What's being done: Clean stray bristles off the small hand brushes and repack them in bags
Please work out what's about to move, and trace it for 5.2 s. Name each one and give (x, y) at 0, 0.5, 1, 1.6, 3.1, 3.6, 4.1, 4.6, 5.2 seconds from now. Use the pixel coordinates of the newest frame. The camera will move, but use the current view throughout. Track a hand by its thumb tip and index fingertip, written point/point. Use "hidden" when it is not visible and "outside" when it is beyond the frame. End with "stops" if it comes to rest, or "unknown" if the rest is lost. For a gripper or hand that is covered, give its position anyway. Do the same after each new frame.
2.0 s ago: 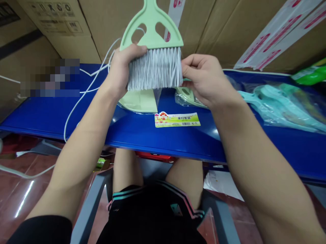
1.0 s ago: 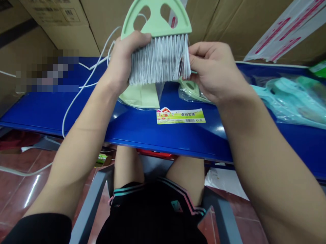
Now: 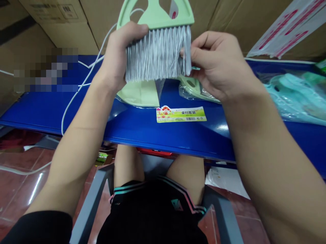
light green hand brush with grey bristles: (156, 28) (152, 26) (155, 26) (155, 21) (156, 26) (157, 28) (157, 28) (157, 27) (157, 31)
left hand: (145, 24)/(147, 36) (140, 22)/(140, 33) (138, 27)/(144, 31) (135, 25)/(146, 25) (144, 28)/(147, 37) (143, 31)/(148, 38) (139, 29)/(145, 35) (134, 31)/(145, 33) (144, 29)/(146, 40)
right hand: (171, 54)/(193, 55) (180, 52)/(183, 57) (180, 54)/(191, 55) (183, 50)/(189, 52) (166, 56)/(187, 59) (166, 52)/(184, 59) (168, 55)/(186, 57) (167, 57)/(185, 58) (165, 60)/(178, 62)

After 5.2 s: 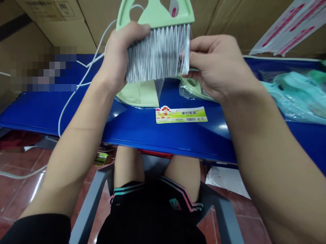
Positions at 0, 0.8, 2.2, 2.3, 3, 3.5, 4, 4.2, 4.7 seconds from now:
light green hand brush with grey bristles: (156, 28) (157, 30) (152, 26) (151, 26) (151, 26) (152, 26) (153, 25) (154, 25) (150, 23)
left hand: (142, 26)/(145, 38) (143, 29)/(144, 41) (134, 22)/(137, 30) (131, 23)/(134, 30) (130, 22)/(137, 27) (134, 24)/(141, 29) (131, 24)/(137, 29) (128, 25)/(137, 30) (124, 20)/(135, 25)
right hand: (165, 59)/(179, 60) (166, 63)/(182, 62) (181, 55)/(181, 49) (183, 52)/(185, 45) (193, 46)/(200, 34) (190, 49)/(200, 31) (193, 48)/(200, 31) (193, 46)/(199, 32) (185, 43)/(190, 45)

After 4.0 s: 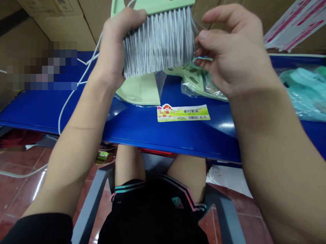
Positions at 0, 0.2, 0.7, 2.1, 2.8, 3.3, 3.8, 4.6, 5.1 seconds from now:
left hand: (131, 17)/(137, 22) (128, 18)/(138, 23) (124, 14)/(135, 18) (122, 8)/(117, 19) (116, 10)/(111, 26) (123, 10)/(118, 22) (120, 12)/(118, 23) (119, 9)/(121, 23) (120, 11)/(119, 24)
right hand: (196, 43)/(204, 24) (195, 41)/(203, 26) (187, 38)/(194, 39) (207, 16)/(210, 40) (206, 26)/(210, 27) (222, 9)/(214, 37) (204, 28)/(208, 24) (188, 23)/(189, 47) (181, 36)/(187, 45)

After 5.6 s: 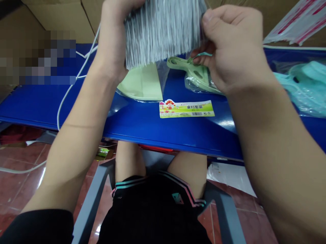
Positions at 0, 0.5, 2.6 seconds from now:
right hand: (192, 18)/(198, 34) (189, 27)/(200, 34) (184, 34)/(194, 42)

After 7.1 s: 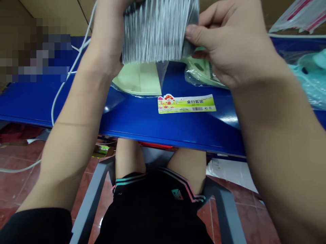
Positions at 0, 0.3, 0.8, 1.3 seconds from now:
light green hand brush with grey bristles: (159, 9) (159, 12) (158, 4) outside
right hand: (181, 35)/(196, 38) (176, 43)/(199, 37) (195, 12)/(204, 26) outside/(173, 27)

